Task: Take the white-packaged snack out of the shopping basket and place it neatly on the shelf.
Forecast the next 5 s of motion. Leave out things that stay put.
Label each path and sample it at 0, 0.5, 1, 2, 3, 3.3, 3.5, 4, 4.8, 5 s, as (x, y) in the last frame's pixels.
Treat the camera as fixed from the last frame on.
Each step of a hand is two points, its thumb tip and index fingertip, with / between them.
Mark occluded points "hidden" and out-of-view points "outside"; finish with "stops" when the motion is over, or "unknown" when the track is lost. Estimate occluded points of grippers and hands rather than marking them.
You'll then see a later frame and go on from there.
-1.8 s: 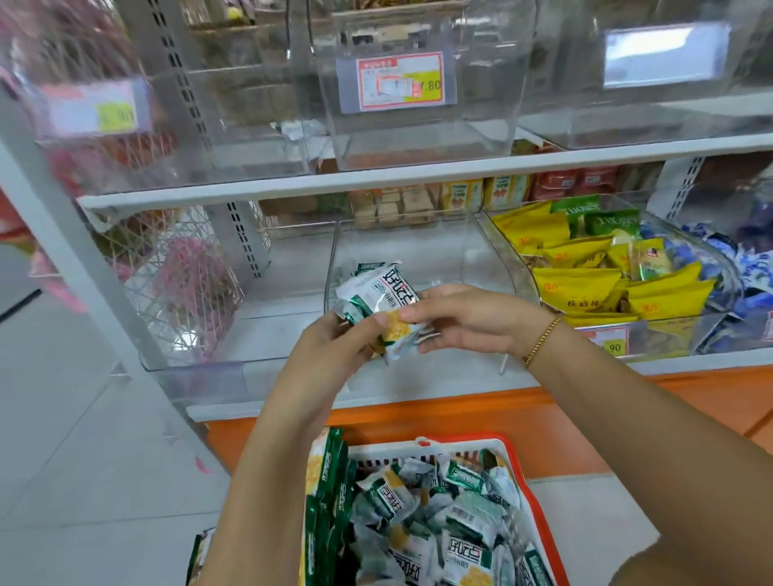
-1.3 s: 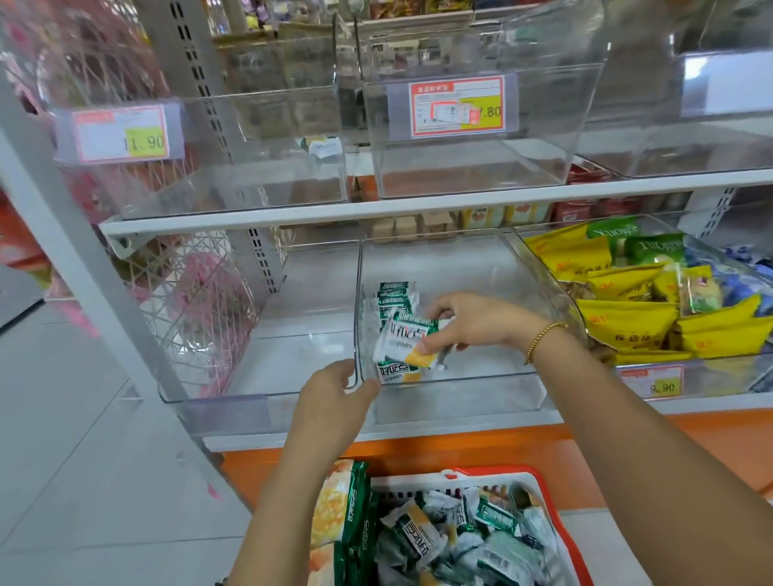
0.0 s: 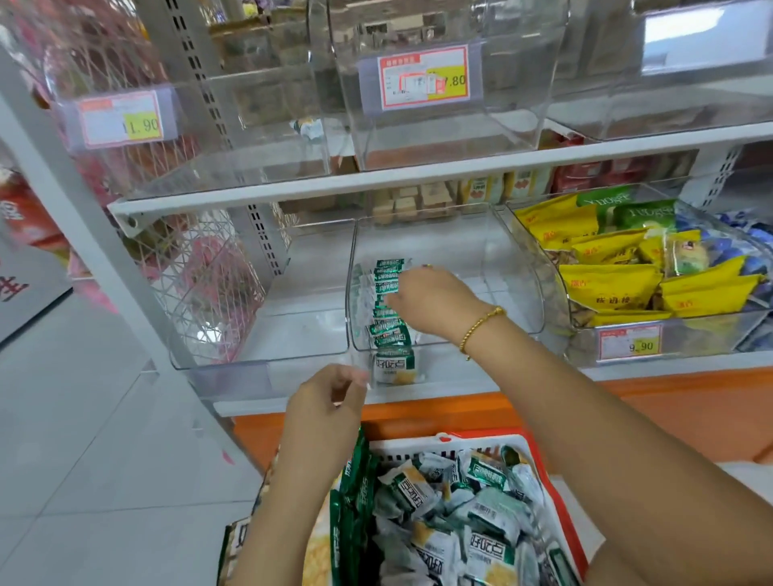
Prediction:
white and green snack packets: hidden hidden hidden (504, 473) (460, 399) (438, 290) (442, 249) (433, 271) stops
left hand: (356, 376)/(372, 375) (448, 542)/(446, 530) (425, 555)/(440, 494) (448, 490)/(426, 495) (480, 408)/(445, 373) (369, 274)/(339, 268) (347, 298)/(338, 281) (350, 309)/(346, 289) (432, 390)/(418, 408) (464, 488)/(456, 480)
right hand: (389, 295)/(408, 310) (496, 541)/(517, 515) outside/(494, 536) (511, 498)/(526, 476) (477, 430)/(447, 399) (438, 315)/(434, 296) (439, 267)/(447, 244) (442, 280)/(432, 254) (449, 347)/(458, 337) (492, 447)/(490, 427)

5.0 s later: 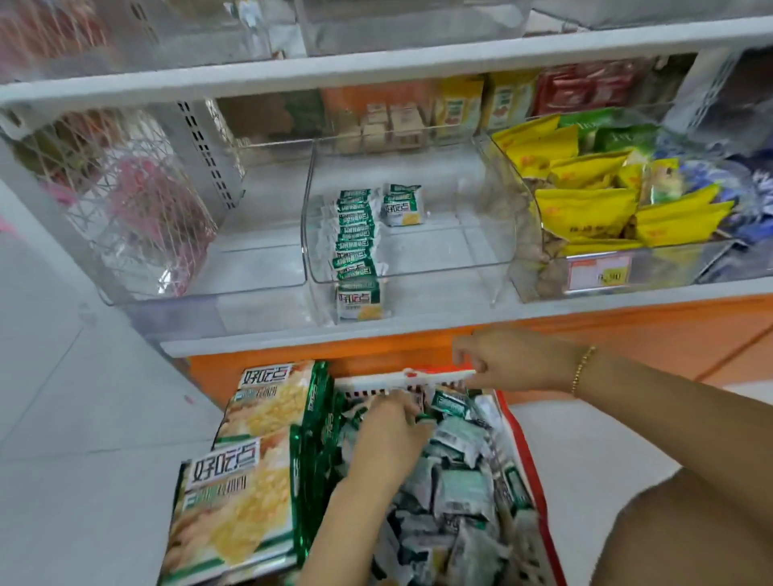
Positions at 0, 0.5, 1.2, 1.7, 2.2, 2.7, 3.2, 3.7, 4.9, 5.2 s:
white and green snack packets: hidden (371, 411) (384, 410) (423, 403) (431, 386) (425, 288) (418, 222) (409, 228) (399, 222) (399, 222)
left hand: (428, 418)/(420, 411) (381, 429)/(357, 429) (392, 410)/(366, 407) (416, 404)/(398, 397) (457, 417)/(442, 374) (435, 263)/(406, 244) (301, 243)/(309, 259) (301, 240)/(312, 256) (427, 468)/(393, 438) (406, 422)/(411, 425)
right hand: (457, 379)/(456, 361) (493, 462)/(441, 423) (447, 450)/(431, 427) (449, 415)/(443, 405) (457, 415)/(436, 357) (430, 307)/(422, 261) (406, 218)/(426, 191) (403, 236)/(419, 194) (455, 400)/(457, 391) (441, 411)/(456, 403)

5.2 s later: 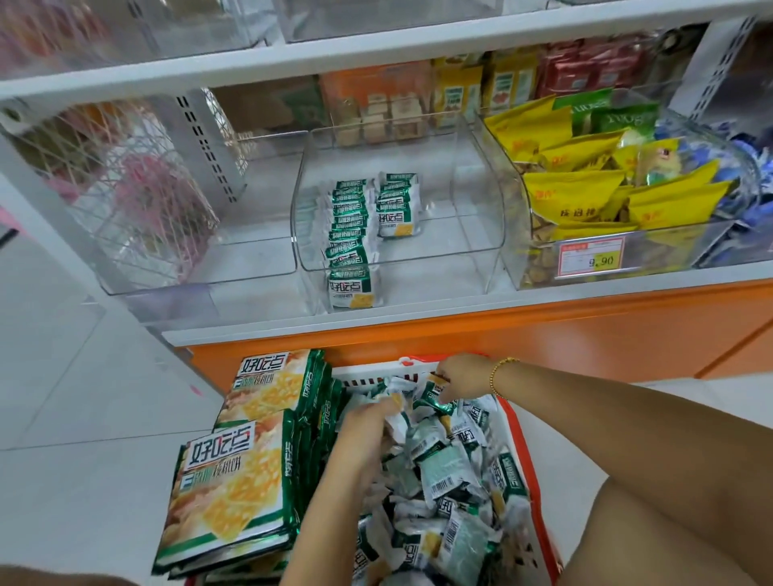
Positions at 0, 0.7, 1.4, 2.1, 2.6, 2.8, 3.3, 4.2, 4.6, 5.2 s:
white and green snack packets: (437, 394) (448, 380) (413, 369) (429, 289) (422, 196) (410, 233) (408, 234) stops
white and green snack packets: hidden hidden hidden hidden hidden hidden hidden (477, 391) (471, 391) (445, 351)
left hand: (398, 408)/(403, 411) (362, 371)/(372, 368) (382, 358)/(405, 365) (449, 296)/(424, 291) (423, 218)/(411, 180) (408, 244)/(402, 217) (381, 227)/(390, 222) (469, 476)/(447, 441) (460, 455)/(439, 440) (414, 409)/(424, 404)
right hand: (436, 398)/(452, 391) (440, 393)/(452, 382) (404, 386)/(414, 346) (424, 319)/(433, 262) (474, 242)/(483, 197) (473, 244)/(478, 200) (474, 233)/(479, 218) (480, 388)/(494, 382) (459, 410)/(483, 382) (447, 356)/(447, 334)

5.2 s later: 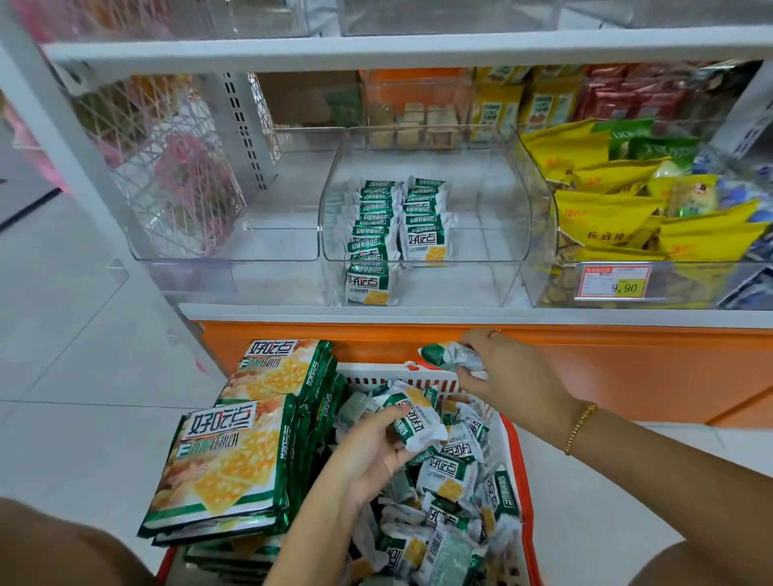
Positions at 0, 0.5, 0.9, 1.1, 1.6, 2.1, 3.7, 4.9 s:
white and green snack packets: (454, 358) (466, 420) (490, 461) (494, 478) (458, 302) (448, 234) (423, 263) (423, 263)
white and green snack packets: hidden hidden hidden hidden hidden hidden (497, 501) (457, 407)
left hand: (416, 412)/(426, 409) (427, 413)/(439, 415) (481, 447)/(483, 450) (511, 466)/(487, 461) (478, 319)/(448, 281) (469, 248)/(452, 199) outside/(457, 493) (441, 423)/(440, 408)
right hand: (455, 363)/(458, 341) (494, 424)/(467, 401) (508, 441)/(484, 436) (502, 452)/(481, 447) (529, 259)/(513, 256) (519, 243)/(516, 228) (510, 545)/(488, 461) (487, 428)/(457, 374)

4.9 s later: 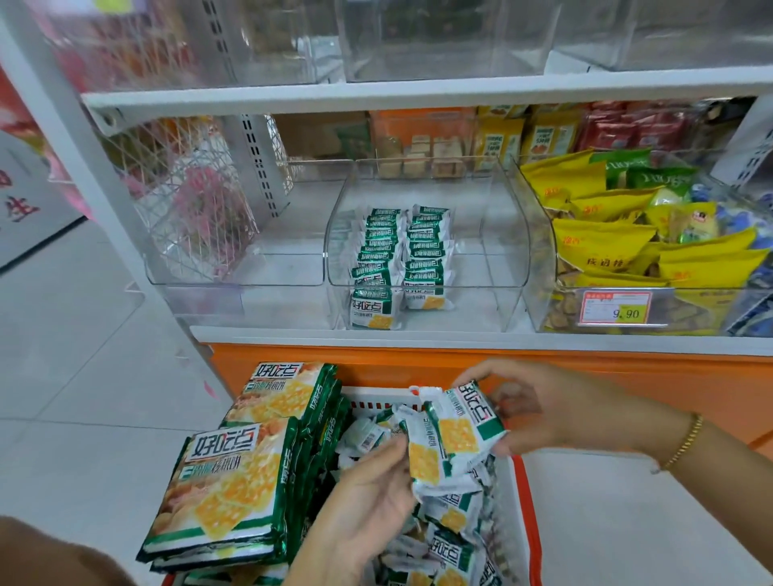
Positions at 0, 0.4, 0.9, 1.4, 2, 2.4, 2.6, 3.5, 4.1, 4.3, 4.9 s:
white and green snack packets: (426, 288) (426, 288) (426, 288) (425, 282) (424, 276) (426, 280) (426, 278) (425, 268) (422, 275) stops
white and green snack packets: (457, 433) (438, 429) (423, 397) (431, 261) (471, 218) (460, 264) (452, 265) (433, 305) (420, 308) stops
left hand: (439, 449)/(442, 434) (416, 417)/(447, 415) (433, 401)/(437, 395) (437, 270)/(429, 261) (418, 275)/(423, 252) (421, 294)/(424, 270) (420, 287)/(420, 268) (413, 266)/(416, 251) (332, 218)/(334, 227) (337, 219)/(341, 204) (335, 223)/(342, 216)
right hand: (487, 455)/(457, 399) (465, 452)/(429, 391) (439, 421)/(416, 339) (428, 277)/(426, 259) (462, 243)/(471, 206) (471, 276)/(444, 244) (468, 280)/(439, 248) (436, 299)/(440, 290) (423, 203)/(448, 217) (428, 205)/(446, 218) (411, 203)/(428, 216)

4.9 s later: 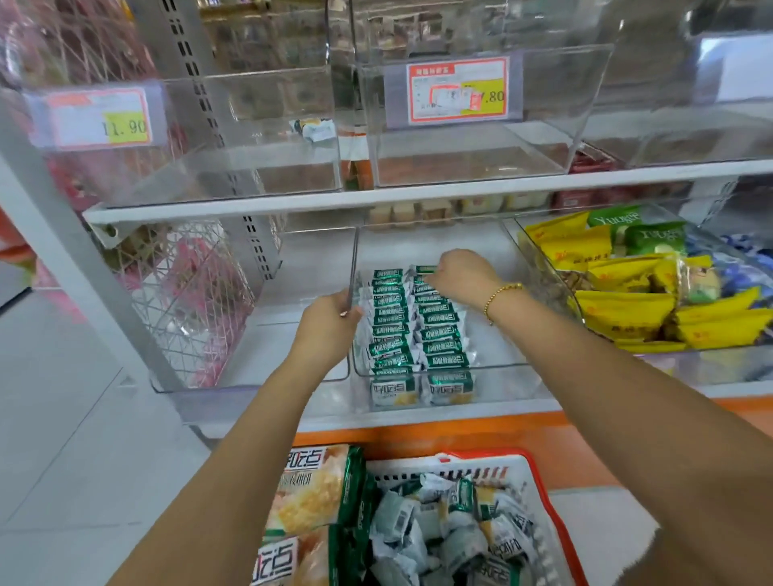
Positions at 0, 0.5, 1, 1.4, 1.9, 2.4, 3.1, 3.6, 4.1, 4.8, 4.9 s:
white and green snack packets: hidden hidden (465, 552) (468, 557) (529, 510) (542, 500) (515, 521) (489, 391) (466, 266) (467, 285) (458, 280)
left hand: (356, 307)/(360, 296) (459, 500)/(446, 468) (444, 566)/(444, 557) (428, 513)/(445, 523) (477, 497)/(461, 509) (526, 538)/(508, 527) (540, 527)/(522, 512) (506, 372)/(485, 397) (365, 296)/(353, 287) (363, 319)/(365, 336) (363, 320)/(365, 332)
right hand: (426, 273)/(445, 287) (475, 496)/(485, 482) (482, 580)/(455, 521) (485, 572)/(459, 520) (531, 521)/(530, 498) (578, 499)/(538, 493) (537, 508)/(514, 501) (499, 404)/(472, 383) (470, 283)/(482, 246) (477, 272)/(476, 268) (469, 289)/(474, 288)

